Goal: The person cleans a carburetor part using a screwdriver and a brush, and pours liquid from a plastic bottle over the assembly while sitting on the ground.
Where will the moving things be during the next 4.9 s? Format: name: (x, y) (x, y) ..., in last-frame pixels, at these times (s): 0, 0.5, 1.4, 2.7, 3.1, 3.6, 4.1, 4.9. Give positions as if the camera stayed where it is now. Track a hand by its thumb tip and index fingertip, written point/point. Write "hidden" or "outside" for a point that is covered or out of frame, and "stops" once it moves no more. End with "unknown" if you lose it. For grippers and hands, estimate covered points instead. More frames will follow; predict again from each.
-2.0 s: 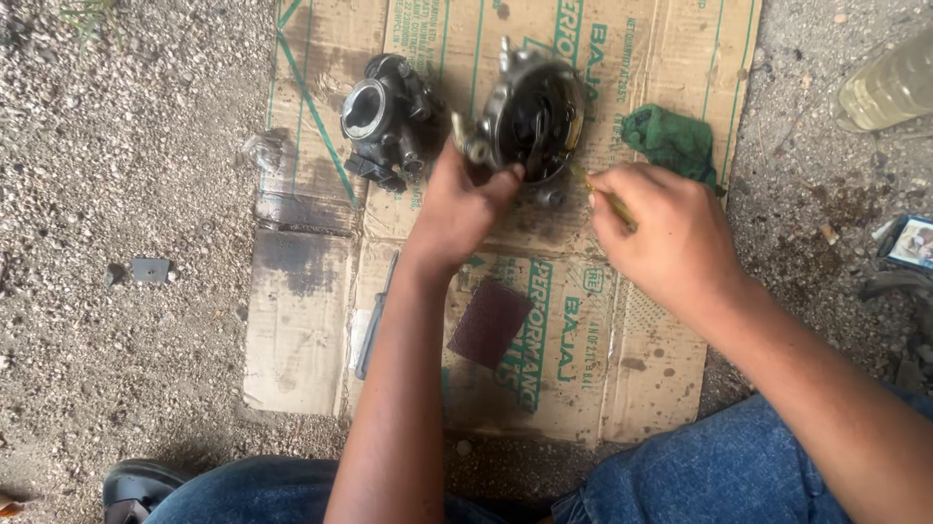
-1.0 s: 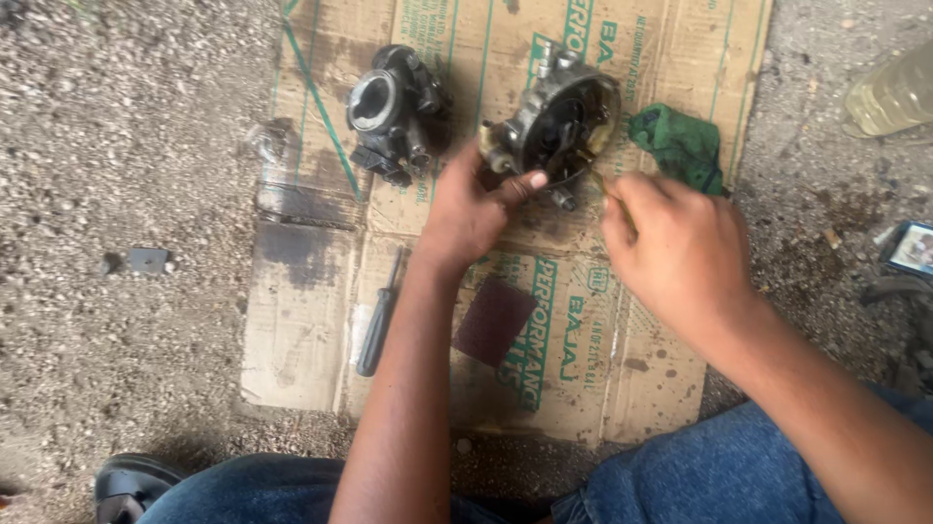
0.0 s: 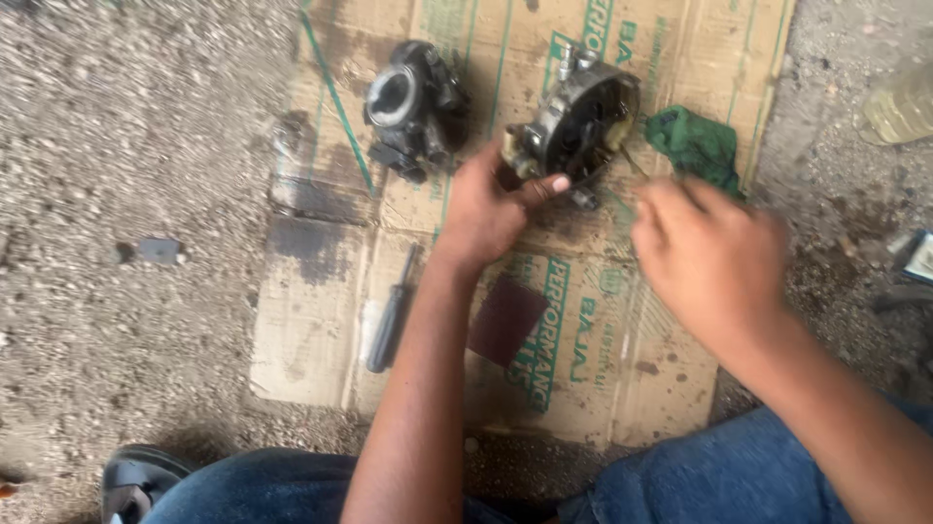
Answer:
small yellow screwdriver: (643, 179) (651, 208) (625, 191) (627, 189) (633, 191) (625, 187) (631, 189) (676, 187)
left hand: (568, 182)/(537, 141) (572, 182)/(549, 144) (576, 186)/(545, 136) (574, 188)/(545, 146) (581, 190)/(552, 148) (578, 190)/(545, 149) (582, 188)/(553, 148) (578, 191)/(550, 155)
right hand: (647, 198)/(642, 199) (643, 200)/(642, 199) (633, 207)/(629, 206) (635, 208)/(637, 209) (640, 210)/(642, 209) (635, 210)/(635, 203) (640, 212)/(640, 207) (668, 189)/(666, 197)

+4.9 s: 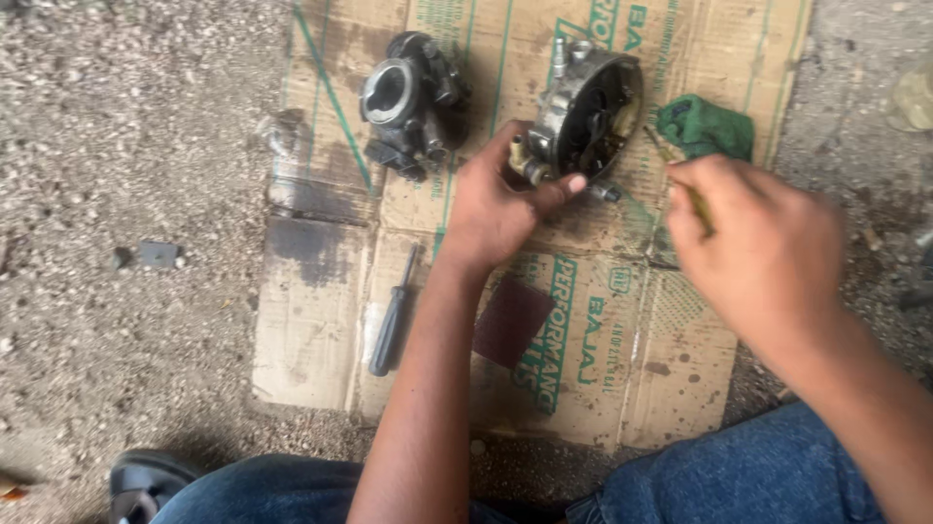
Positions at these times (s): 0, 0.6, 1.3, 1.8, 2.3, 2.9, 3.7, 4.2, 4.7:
small yellow screwdriver: (685, 182) (629, 176) (636, 180) (633, 178) (638, 177) (637, 175) (681, 198) (647, 196) (649, 196)
left hand: (582, 188)/(554, 150) (590, 184)/(560, 140) (587, 189)/(559, 149) (586, 186)/(561, 149) (584, 193)/(559, 153) (589, 184)/(562, 143) (585, 188)/(550, 142) (588, 190)/(560, 153) (600, 196)/(558, 165)
right hand: (677, 184)/(675, 193) (639, 193)/(642, 197) (645, 201)/(648, 200) (643, 203)/(647, 201) (647, 203)/(652, 202) (645, 189)/(651, 193) (665, 190)/(665, 189) (648, 191)/(646, 207) (655, 198)/(654, 198)

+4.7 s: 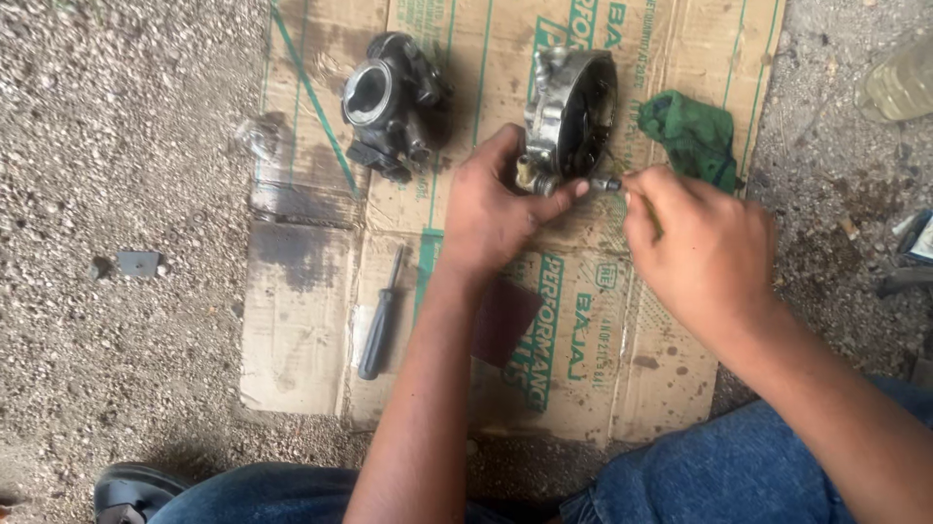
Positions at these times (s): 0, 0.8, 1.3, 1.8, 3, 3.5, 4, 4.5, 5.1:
round metal carburetor bowl: (570, 115) (562, 125) (563, 130) (569, 160) (569, 158) (569, 158) (566, 159) (557, 151) (569, 153)
small yellow screwdriver: (633, 192) (610, 164) (611, 160) (615, 147) (612, 129) (612, 161) (609, 159) (604, 141) (615, 155)
left hand: (585, 193)/(543, 163) (593, 206)/(546, 155) (545, 118)/(510, 76) (548, 154)/(522, 114) (519, 138)/(520, 129) (522, 132)/(521, 121) (514, 135)/(518, 127) (509, 138)/(519, 131) (517, 137)/(524, 141)
right hand: (638, 194)/(638, 195) (614, 202)/(612, 169) (617, 196)/(613, 171) (626, 178)/(618, 144) (623, 186)/(630, 119) (614, 178)/(620, 157) (612, 168)/(618, 151) (616, 158)/(613, 120) (614, 163)/(634, 151)

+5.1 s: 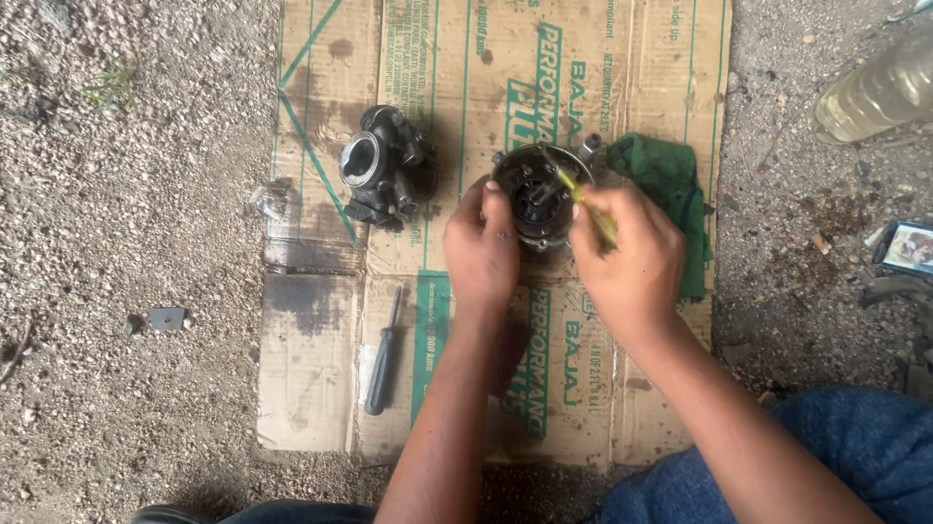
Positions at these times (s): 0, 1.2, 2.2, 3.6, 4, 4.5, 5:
round metal carburetor bowl: (542, 194) (542, 194) (552, 202) (550, 200) (541, 172) (568, 168) (569, 158)
small yellow screwdriver: (577, 195) (560, 177) (747, 220) (769, 187) (687, 161) (641, 186) (602, 220)
left hand: (491, 184)/(502, 185) (492, 184)/(501, 175) (498, 183)/(502, 174) (500, 174)/(497, 181) (514, 184)/(471, 154) (526, 205)/(489, 127) (554, 189)/(533, 131)
right hand: (578, 202)/(593, 191) (590, 203)/(567, 175) (762, 238)/(748, 214) (786, 177)/(787, 171) (685, 169)/(680, 146) (653, 195)/(642, 170) (617, 229)/(598, 213)

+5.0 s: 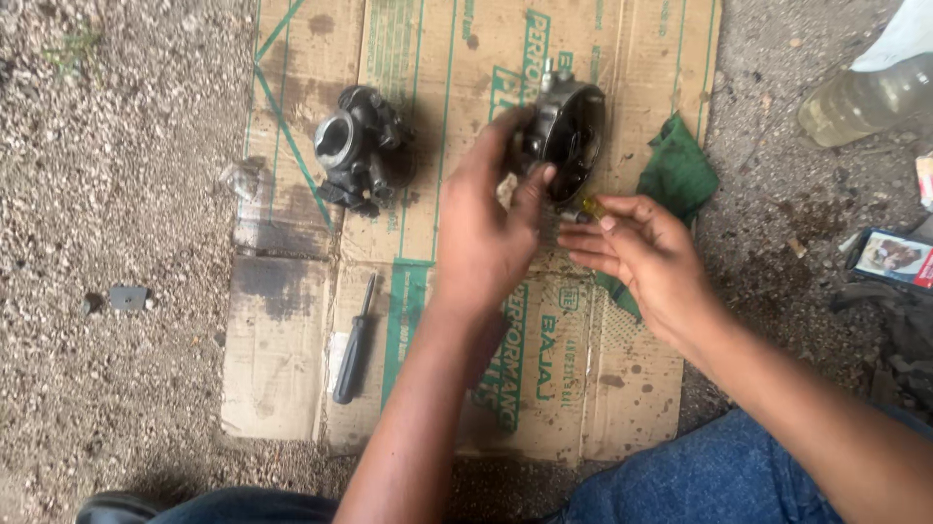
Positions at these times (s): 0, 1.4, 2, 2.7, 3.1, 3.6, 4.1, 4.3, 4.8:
round metal carburetor bowl: (561, 138) (527, 167) (531, 168) (530, 172) (532, 168) (538, 168) (648, 138) outside outside
small yellow screwdriver: (592, 207) (579, 235) (566, 241) (565, 245) (601, 221) (638, 206) (696, 222) (592, 235) (601, 242)
left hand: (544, 170)/(526, 108) (496, 145)/(505, 121) (497, 144)/(506, 120) (497, 146)/(506, 126) (500, 147)/(506, 126) (515, 152)/(491, 103) (574, 114)/(510, 86) outside outside
right hand: (607, 216)/(589, 199) (576, 248)/(564, 233) (573, 250)/(560, 242) (570, 250)/(561, 241) (593, 221)/(585, 221) (653, 219)/(638, 205) (723, 230)/(715, 233) (595, 242)/(594, 244) (598, 254)/(601, 246)

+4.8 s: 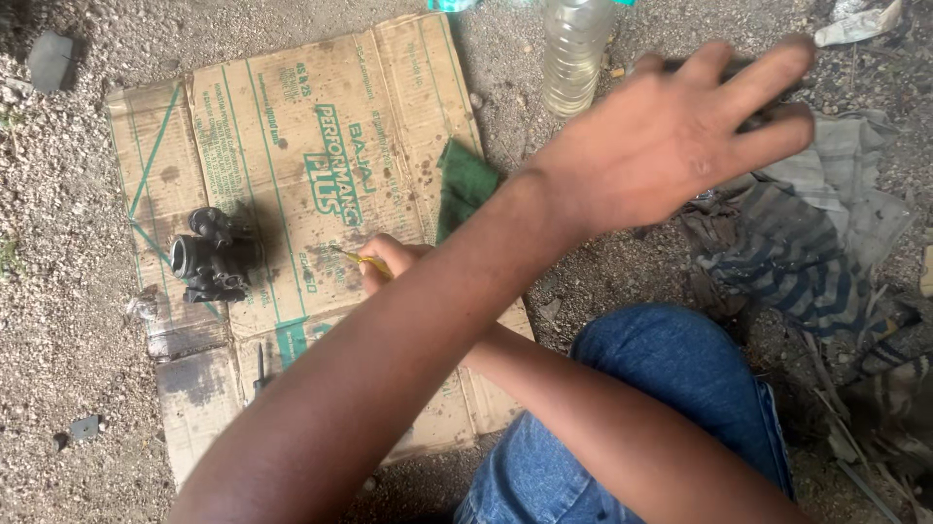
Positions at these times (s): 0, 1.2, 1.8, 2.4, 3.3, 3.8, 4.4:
round metal carburetor bowl: (717, 70) (805, 117) (272, 265) (295, 258) (285, 234) (291, 232) (296, 231)
small yellow screwdriver: (367, 262) (393, 229) (392, 194) (381, 223) (345, 268) (347, 275) (357, 242)
left hand: (699, 125)/(783, 121) (744, 124)/(863, 101) (195, 253)/(167, 231) (237, 235)/(230, 205) (251, 236)/(225, 209) (260, 236)/(229, 210) (264, 236)/(234, 208)
right hand: (365, 273)/(372, 264) (380, 229)/(379, 219) (403, 195)/(400, 194) (385, 224)/(384, 225) (355, 278)/(342, 262) (363, 284)/(349, 266) (369, 273)/(365, 264)

